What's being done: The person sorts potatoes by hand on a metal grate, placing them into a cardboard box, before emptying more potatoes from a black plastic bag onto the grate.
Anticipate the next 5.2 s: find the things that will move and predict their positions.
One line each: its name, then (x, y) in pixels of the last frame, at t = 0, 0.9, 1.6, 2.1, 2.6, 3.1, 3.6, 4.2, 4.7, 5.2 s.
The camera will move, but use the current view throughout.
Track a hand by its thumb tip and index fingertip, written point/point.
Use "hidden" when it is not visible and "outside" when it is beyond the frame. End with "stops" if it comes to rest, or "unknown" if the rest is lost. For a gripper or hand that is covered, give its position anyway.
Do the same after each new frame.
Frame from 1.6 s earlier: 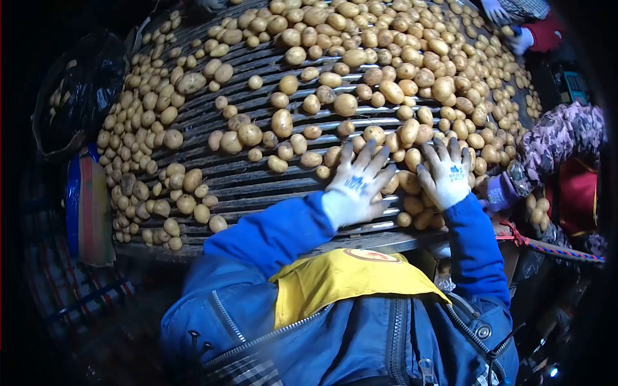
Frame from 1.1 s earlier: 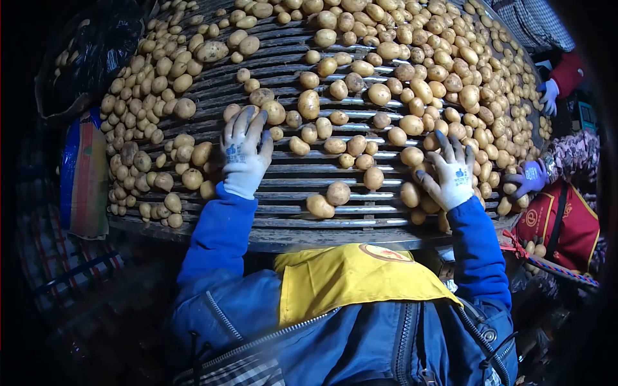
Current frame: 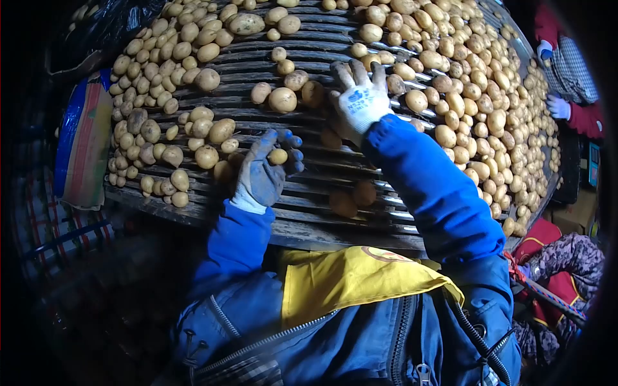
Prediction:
small yellow potatoes: (278, 156) hidden hidden hidden hidden hidden (385, 152) (445, 225) (482, 305) hidden
left hand: (264, 133)/(285, 133) (335, 156)/(330, 150) (361, 165)/(347, 156) (325, 181)/(324, 178) (341, 150)/(342, 129) (386, 125)/(384, 114) (390, 128)/(400, 131) (480, 234)/(481, 199) (492, 305)/(497, 274) (457, 236)/(471, 218)
right hand: (336, 112)/(337, 93) (475, 329)/(476, 307) (385, 384)/(383, 385) (443, 263)/(457, 246) (371, 180)/(374, 155) (451, 198)/(444, 186) (436, 166)/(436, 161) (468, 215)/(458, 195) (485, 310)/(490, 298) (487, 334)/(488, 317)

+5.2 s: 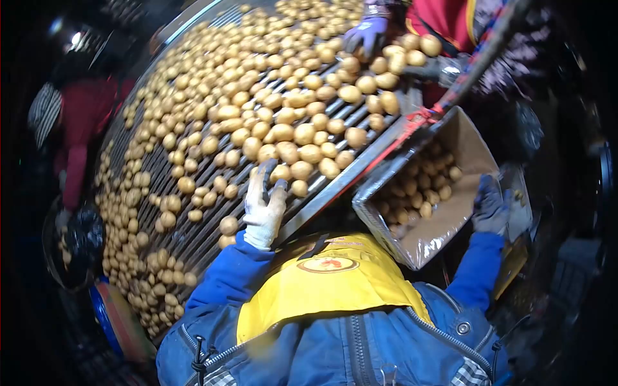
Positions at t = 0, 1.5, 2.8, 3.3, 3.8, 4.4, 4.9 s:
pair of small potatoes: hidden (301, 97) (214, 154) (187, 172) (175, 186) (177, 186) (205, 173)
left hand: (281, 185)/(275, 162) (228, 128)/(226, 117) (210, 132)/(220, 127) (175, 152)/(185, 148) (164, 166)/(173, 162) (168, 166)/(176, 163) (193, 159)/(203, 149)
right hand: (508, 190)/(489, 177) (294, 93)/(293, 90) (233, 104)/(225, 89) (196, 119)/(188, 110) (190, 114)/(188, 108) (191, 121)/(189, 111) (174, 155)/(181, 148)

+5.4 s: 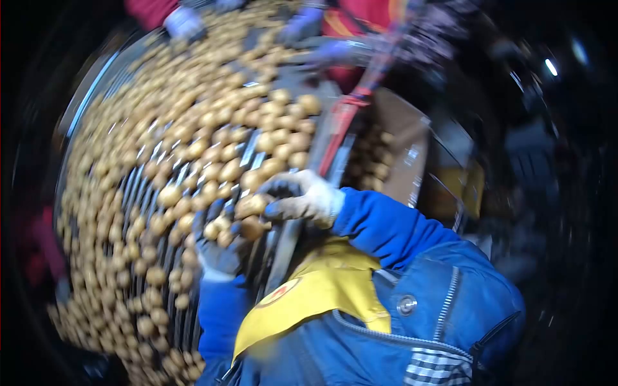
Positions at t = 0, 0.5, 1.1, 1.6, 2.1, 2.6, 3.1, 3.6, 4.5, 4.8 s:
pair of small potatoes: (218, 232) (296, 204) (385, 171) hidden hidden hidden hidden hidden hidden hidden
pale oval potato: (251, 206) (448, 204) hidden hidden hidden hidden hidden hidden hidden hidden
pair of blemished potatoes: hidden hidden hidden hidden hidden hidden hidden (171, 131) (506, 240) hidden
left hand: (201, 219)/(219, 204) (266, 169)/(293, 165) (386, 147)/(399, 153) (421, 140)/(420, 149) (251, 250)/(213, 231) (236, 219)/(213, 197) (199, 216)/(186, 204) (199, 229)/(192, 213) (292, 226)/(281, 198) (303, 224)/(290, 195)
right hand: (267, 210)/(258, 195) (452, 204)/(446, 205) (442, 206)/(429, 201) (443, 208)/(430, 203) (290, 234)/(268, 216) (254, 188)/(233, 171) (163, 151)/(153, 148) (184, 108)/(164, 125) (501, 235)/(505, 239) (472, 200)/(475, 196)

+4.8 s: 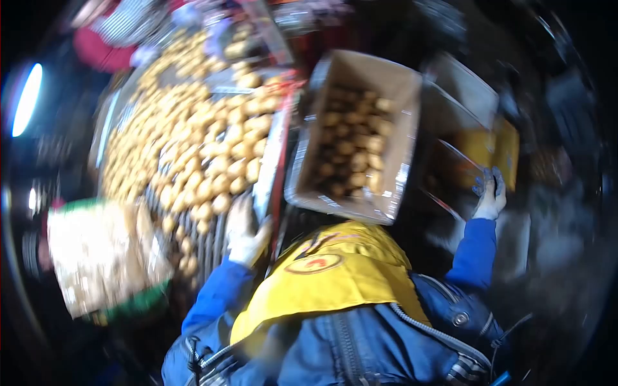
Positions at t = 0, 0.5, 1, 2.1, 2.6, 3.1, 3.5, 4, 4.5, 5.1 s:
left hand: (267, 221)/(250, 196) (229, 239)/(206, 217) (216, 195)/(197, 174) (180, 253)/(168, 243) (190, 262)/(177, 250) (175, 305)/(163, 303) (194, 344)/(192, 348) (184, 261)/(171, 255) (204, 385)/outside (178, 353)/(177, 345)
right hand: (486, 179)/(493, 172) (243, 211)/(217, 203) (241, 151)/(222, 140) (199, 179)/(189, 168) (233, 176)/(231, 149) (216, 250)/(200, 241) (233, 254)/(218, 247) (239, 250)/(227, 242) (238, 245)/(229, 241) (235, 249)/(225, 245)

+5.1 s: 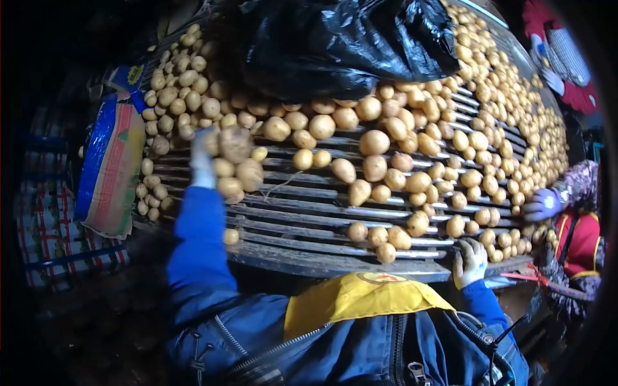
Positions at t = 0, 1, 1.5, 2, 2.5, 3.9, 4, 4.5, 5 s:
handful of large potatoes: hidden (457, 206) (477, 167) (518, 187) (510, 244) (502, 268) (508, 285) (471, 375) hidden
left hand: (205, 130)/(217, 122) (482, 180)/(484, 146) (443, 205)/(459, 173) (473, 186)/(478, 161) (471, 213)/(479, 186) (499, 260)/(498, 228) (489, 265)/(498, 241) (470, 266)/(485, 259) (472, 273)/(485, 264)
right hand: (459, 256)/(461, 243) (459, 264)/(464, 257) (463, 215)/(465, 199) (535, 184)/(522, 172) (530, 233)/(521, 224) (521, 272)/(512, 244) (525, 288)/(520, 265) (473, 385)/(480, 373) (469, 362)/(466, 353)

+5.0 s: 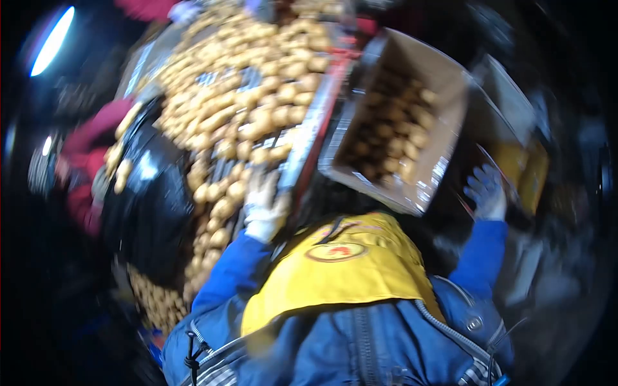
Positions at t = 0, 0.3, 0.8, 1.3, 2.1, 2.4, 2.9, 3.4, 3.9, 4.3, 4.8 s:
black plastic bag: (153, 203) (153, 203) (153, 203) (153, 203) (151, 195) (149, 198) (150, 202) (158, 200) (121, 163) (130, 181) (131, 195)
left hand: (284, 194)/(277, 174) (225, 227)/(208, 219) (222, 206)/(205, 198) (189, 220)/(166, 215) (111, 215)/(108, 212) unknown
right hand: (493, 174)/(482, 170) (324, 160)/(322, 143) (237, 204)/(219, 197) (184, 204)/(187, 175) (137, 202)/(131, 200) unknown

